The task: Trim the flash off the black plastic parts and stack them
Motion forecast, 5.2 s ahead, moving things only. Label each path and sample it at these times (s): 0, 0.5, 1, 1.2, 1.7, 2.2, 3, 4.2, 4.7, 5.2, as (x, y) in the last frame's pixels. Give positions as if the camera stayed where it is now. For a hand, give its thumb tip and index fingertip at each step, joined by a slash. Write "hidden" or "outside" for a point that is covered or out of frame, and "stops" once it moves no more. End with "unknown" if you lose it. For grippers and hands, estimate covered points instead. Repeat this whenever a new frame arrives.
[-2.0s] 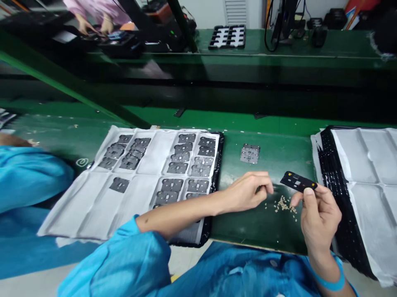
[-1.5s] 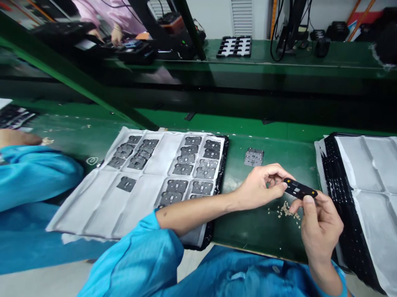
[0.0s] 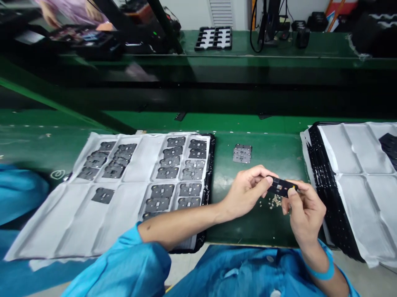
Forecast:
left hand: (279, 180)/(278, 184) (273, 179)/(277, 180) (272, 180)/(276, 180) (272, 181)/(277, 181) (272, 182)/(277, 182) (270, 177)/(273, 178) (272, 180)/(275, 183) (275, 185)/(275, 185) (274, 192)/(278, 192) (272, 184)/(269, 185)
right hand: (289, 188)/(284, 186) (293, 184)/(291, 178) (287, 185)/(281, 183) (287, 184)/(280, 183) (284, 185)/(280, 184) (289, 190)/(285, 181) (288, 187)/(283, 180) (290, 190)/(284, 183) (291, 188)/(283, 186) (285, 188)/(279, 180)

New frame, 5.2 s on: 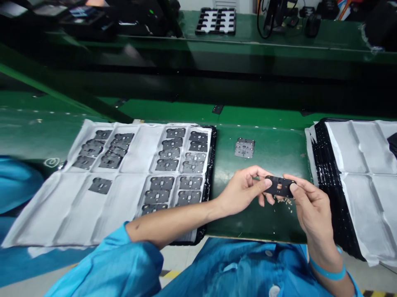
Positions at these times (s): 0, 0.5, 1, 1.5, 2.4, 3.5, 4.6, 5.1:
flat black plastic plate: (280, 186) (273, 185) (272, 187) (268, 189) (248, 167) (245, 155) stops
flat black plastic plate: (218, 109) (218, 109) (218, 109) (218, 109) (218, 109) hidden (296, 191) (300, 193)
left hand: (278, 182)/(273, 182) (272, 179)/(262, 181) (263, 181)/(263, 182) (263, 181)/(259, 183) (246, 161)/(242, 159) unknown
right hand: (289, 185)/(283, 177) (281, 179)/(278, 176) (278, 182)/(276, 176) (277, 187)/(275, 181) (268, 186)/(267, 175) (284, 193)/(270, 185) (300, 187)/(303, 172) (297, 189)/(296, 174)

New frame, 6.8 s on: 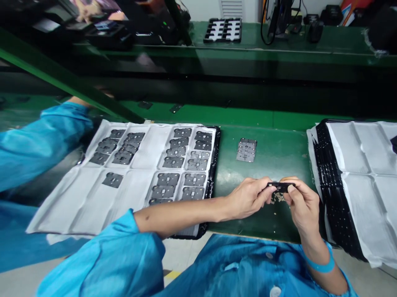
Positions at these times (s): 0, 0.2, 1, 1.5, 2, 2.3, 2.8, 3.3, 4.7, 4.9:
left hand: (275, 189)/(270, 199) (274, 188)/(270, 198) (271, 181)/(264, 194) (267, 188)/(266, 194) (270, 190)/(273, 187) (278, 181)/(275, 183) (281, 180)/(279, 182) (275, 178)/(277, 182) (271, 181)/(270, 186) (269, 183)/(270, 188)
right hand: (287, 185)/(279, 186) (287, 188)/(279, 186) (279, 192)/(269, 184) (280, 191)/(271, 185) (287, 185)/(283, 184) (287, 186)/(282, 184) (285, 188)/(279, 187) (283, 190)/(277, 188) (287, 188)/(277, 186) (287, 187)/(278, 186)

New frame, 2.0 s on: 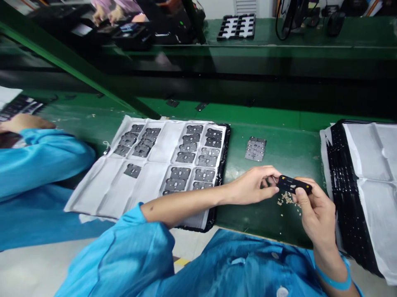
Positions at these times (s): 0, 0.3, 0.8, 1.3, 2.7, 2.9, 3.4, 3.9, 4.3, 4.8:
flat black plastic plate: (294, 186) (295, 185) (293, 187) (290, 188) (285, 189) (286, 190) (284, 192) (281, 188) (270, 185) (254, 155)
left hand: (279, 191)/(281, 188) (287, 183)/(283, 184) (290, 182)/(288, 184) (285, 179)/(286, 183) (280, 182)/(279, 187) (279, 184)/(279, 189) (278, 188)/(277, 192) (280, 185)/(274, 188) (267, 177)/(266, 179) (248, 152)/(250, 150)
right hand: (297, 187)/(292, 186) (296, 188)/(291, 186) (294, 190)/(288, 188) (292, 192)/(285, 189) (296, 190)/(286, 188) (297, 189)/(286, 188) (295, 186)/(286, 188) (290, 186)/(284, 183) (282, 183)/(280, 180) (281, 182)/(280, 178)

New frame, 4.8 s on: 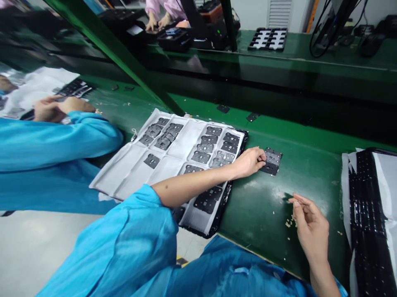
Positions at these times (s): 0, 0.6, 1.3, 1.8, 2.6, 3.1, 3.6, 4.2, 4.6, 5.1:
flat black plastic plate: (252, 117) (255, 116) (321, 201) (343, 238) (373, 247) (383, 246) (365, 244) (348, 226) (342, 230) (285, 222)
left hand: (263, 163)/(265, 161) (259, 118)/(254, 112) (294, 181)/(288, 187) (299, 211)/(297, 203) (305, 217)/(311, 204) (311, 213)/(296, 217) (306, 218)/(294, 222) (304, 210)/(288, 215) (300, 205)/(290, 216) (288, 196)/(279, 200)
right hand: (294, 202)/(293, 197) (292, 201)/(290, 196) (314, 200)/(305, 186) (303, 204)/(301, 194) (307, 208)/(301, 219) (328, 218)/(315, 213) (324, 218)/(311, 213) (316, 220)/(307, 207) (315, 218)/(305, 215) (304, 220)/(307, 212)

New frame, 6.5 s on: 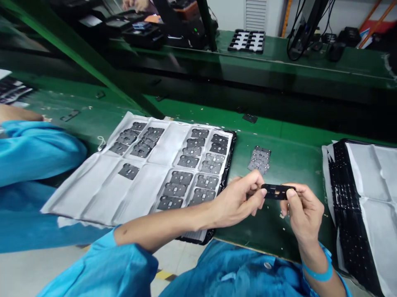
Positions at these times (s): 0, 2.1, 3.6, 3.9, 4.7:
flat black plastic plate: (250, 118) (250, 118) (332, 212) (327, 217) (304, 207)
left hand: (268, 192)/(261, 197) (201, 120)/(200, 122) (313, 213)/(293, 206) (306, 212)/(293, 212) (291, 209)/(283, 210)
right hand: (289, 187)/(280, 189) (288, 197)/(287, 193) (309, 206)/(308, 196) (312, 207)/(301, 204) (300, 204)/(293, 202)

